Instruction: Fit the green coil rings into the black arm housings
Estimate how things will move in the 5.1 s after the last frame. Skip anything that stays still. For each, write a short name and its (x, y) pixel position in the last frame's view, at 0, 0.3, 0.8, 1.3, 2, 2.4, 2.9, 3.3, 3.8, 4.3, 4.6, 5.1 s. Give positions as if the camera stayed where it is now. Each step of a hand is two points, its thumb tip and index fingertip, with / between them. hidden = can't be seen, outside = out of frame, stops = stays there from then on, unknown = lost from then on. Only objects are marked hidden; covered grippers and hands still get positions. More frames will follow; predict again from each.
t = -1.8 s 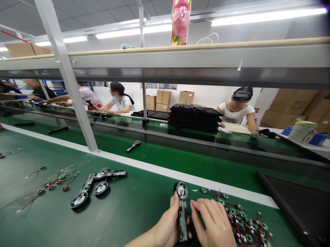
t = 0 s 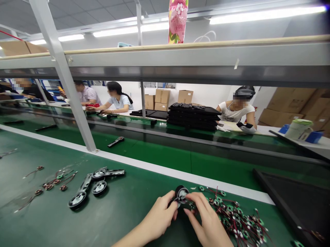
black arm housing: (179, 199) (178, 200) (181, 205) (182, 207) (186, 209) (182, 206) (184, 192) (151, 150) (108, 143) stops
black arm housing: (109, 173) (109, 173) (109, 173) (109, 173) (109, 173) (109, 173) (109, 173) (109, 173) (104, 176) (150, 192) (166, 206) (172, 188)
black arm housing: (100, 187) (100, 187) (100, 187) (100, 187) (100, 187) (100, 187) (100, 187) (100, 187) (116, 188) (140, 190) (163, 192) (164, 184)
green coil ring with wires: hidden (186, 203) (187, 204) (187, 205) (191, 206) (188, 204) (188, 190) (153, 148) (133, 146) stops
left hand: (178, 201)/(181, 206) (177, 204)/(181, 207) (184, 209)/(185, 213) (187, 214)/(185, 214) (191, 217)/(186, 219) (189, 216)/(185, 219) (179, 188)/(176, 195) (152, 152)/(149, 150) (117, 182)/(122, 174) (147, 210)/(164, 210) (165, 207)/(164, 207) (169, 192)/(169, 191)
right hand: (189, 208)/(184, 200) (191, 206)/(187, 201) (190, 206)/(191, 207) (190, 206)/(186, 194) (192, 208)/(187, 196) (190, 207)/(186, 196) (198, 196)/(193, 186) (203, 196)/(193, 186) (194, 203)/(187, 200) (191, 203)/(189, 205) (194, 202)/(190, 197) (193, 203)/(189, 207)

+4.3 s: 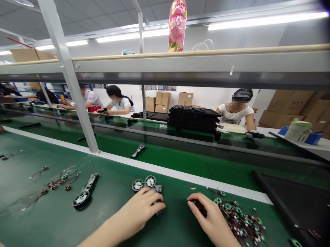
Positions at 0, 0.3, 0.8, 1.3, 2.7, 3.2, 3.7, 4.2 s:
black arm housing: (152, 189) (167, 201) (172, 186) (178, 200) (173, 192) (171, 191) (184, 209) (183, 204)
black arm housing: (143, 187) (164, 187) (167, 183) stops
green coil ring with wires: hidden (197, 202) (198, 205) (195, 212) (197, 211) (193, 213) (197, 212) (195, 213)
left hand: (148, 208)/(165, 209) (166, 205)/(165, 206) (170, 192)/(169, 190) (182, 214)/(177, 208) (182, 204)/(178, 199) (183, 196)/(178, 200) (179, 199)/(189, 204) (182, 199)/(189, 199)
right hand: (191, 202)/(189, 204) (194, 201)/(189, 196) (192, 202)/(189, 206) (187, 210)/(185, 215) (185, 208)/(187, 217) (184, 205)/(183, 212) (191, 205)/(189, 208) (191, 207)/(188, 215)

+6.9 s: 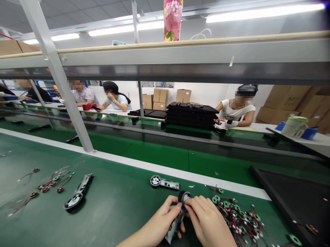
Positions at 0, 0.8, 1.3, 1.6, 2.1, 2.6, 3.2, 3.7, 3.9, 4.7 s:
black arm housing: (178, 215) (176, 205) (170, 207) (172, 206) (174, 207) hidden (148, 150) (142, 144) (137, 146) (106, 143)
black arm housing: (164, 183) (164, 183) (164, 183) (164, 183) (164, 183) (164, 183) (164, 183) (164, 183) (164, 183) (177, 196)
green coil ring with wires: hidden (186, 208) hidden (178, 208) (180, 205) hidden (150, 148) (144, 142) (139, 143) (110, 140)
green coil ring with wires: hidden hidden hidden hidden hidden hidden hidden hidden (208, 195) (199, 202)
left hand: (182, 203)/(183, 207) (178, 210)/(184, 204) (177, 205)/(182, 205) (180, 209)/(183, 211) (184, 207)/(187, 203) (181, 219)/(181, 193) (152, 152)/(152, 151) (142, 147)/(138, 145) (136, 147)/(131, 144) (175, 204)/(172, 200)
right hand: (191, 206)/(186, 208) (186, 211)/(180, 204) (185, 205)/(180, 204) (184, 207)/(183, 208) (187, 205)/(189, 200) (185, 208)/(184, 198) (215, 190)/(212, 187) (206, 195)/(204, 196) (204, 193)/(202, 194) (193, 194)/(190, 199)

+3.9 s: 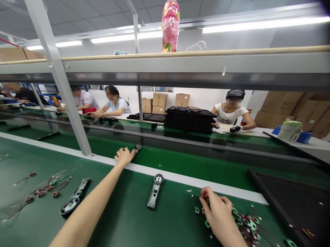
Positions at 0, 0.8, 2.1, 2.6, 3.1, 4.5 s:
black arm housing: (136, 150) (77, 143) stops
black arm housing: (155, 191) (175, 200) (165, 199) (169, 203) (176, 211) (179, 218)
green coil ring with wires: (138, 147) (110, 144) (110, 144) (110, 144) (110, 144) hidden
green coil ring with wires: (206, 200) (197, 206) hidden (192, 212) (194, 216) hidden
left hand: (135, 151)/(130, 148) (173, 209)/(170, 204) (176, 201)/(170, 205) (168, 194)/(174, 205) (176, 203)/(180, 208) (180, 205)/(183, 214)
right hand: (202, 198)/(200, 198) (191, 198)/(188, 204) (177, 216)/(174, 217) (187, 208)/(181, 206) (186, 209)/(183, 209) (192, 210)/(185, 208)

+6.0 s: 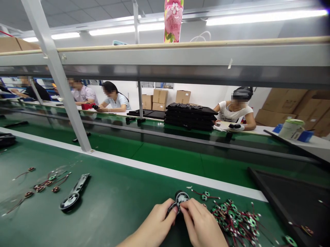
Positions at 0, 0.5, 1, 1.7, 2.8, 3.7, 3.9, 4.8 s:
black arm housing: (177, 203) (174, 201) (175, 201) (175, 202) (174, 201) (178, 205) (179, 207) (165, 178)
green coil ring with wires: hidden hidden hidden hidden hidden (179, 200) hidden (166, 175)
left hand: (180, 206)/(176, 220) (176, 201)/(176, 213) (175, 205)/(176, 213) (174, 203)/(175, 214) (176, 205)/(177, 213) (176, 210)/(176, 222) (172, 218)/(174, 223) (163, 176)/(164, 180)
right hand: (186, 210)/(182, 214) (186, 208)/(182, 210) (185, 210)/(181, 209) (187, 211)/(179, 204) (183, 206)/(180, 205) (187, 203)/(184, 191) (186, 203)/(183, 194) (208, 191)/(206, 186)

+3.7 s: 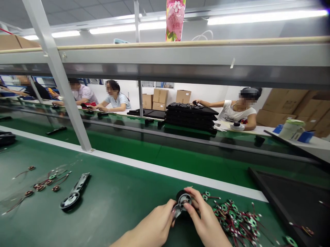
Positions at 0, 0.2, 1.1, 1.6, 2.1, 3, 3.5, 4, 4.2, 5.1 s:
black arm housing: (180, 205) (180, 207) (166, 177) (138, 148) stops
black arm housing: (75, 192) (75, 192) (75, 192) (75, 192) (56, 208) (174, 191) (173, 204) (165, 193) (164, 207) (179, 212)
green coil ring with wires: (185, 201) hidden (169, 175) (123, 141) stops
green coil ring with wires: hidden hidden hidden hidden (200, 202) (199, 209) (194, 215) (193, 213) stops
left hand: (176, 210)/(176, 222) (173, 218)/(175, 223) (163, 175)/(164, 180) (128, 151)/(126, 147) (68, 199)/(74, 193) (182, 194)/(178, 194) (182, 218)/(180, 209) (180, 202)/(174, 200) (177, 198)/(171, 200) (178, 196)/(198, 203)
right hand: (188, 202)/(185, 191) (186, 203)/(183, 194) (208, 191)/(206, 186) (209, 198)/(205, 194) (205, 201)/(198, 199) (192, 201)/(194, 212) (185, 210)/(187, 223) (183, 209)/(184, 218) (177, 212)/(175, 218) (185, 209)/(184, 213)

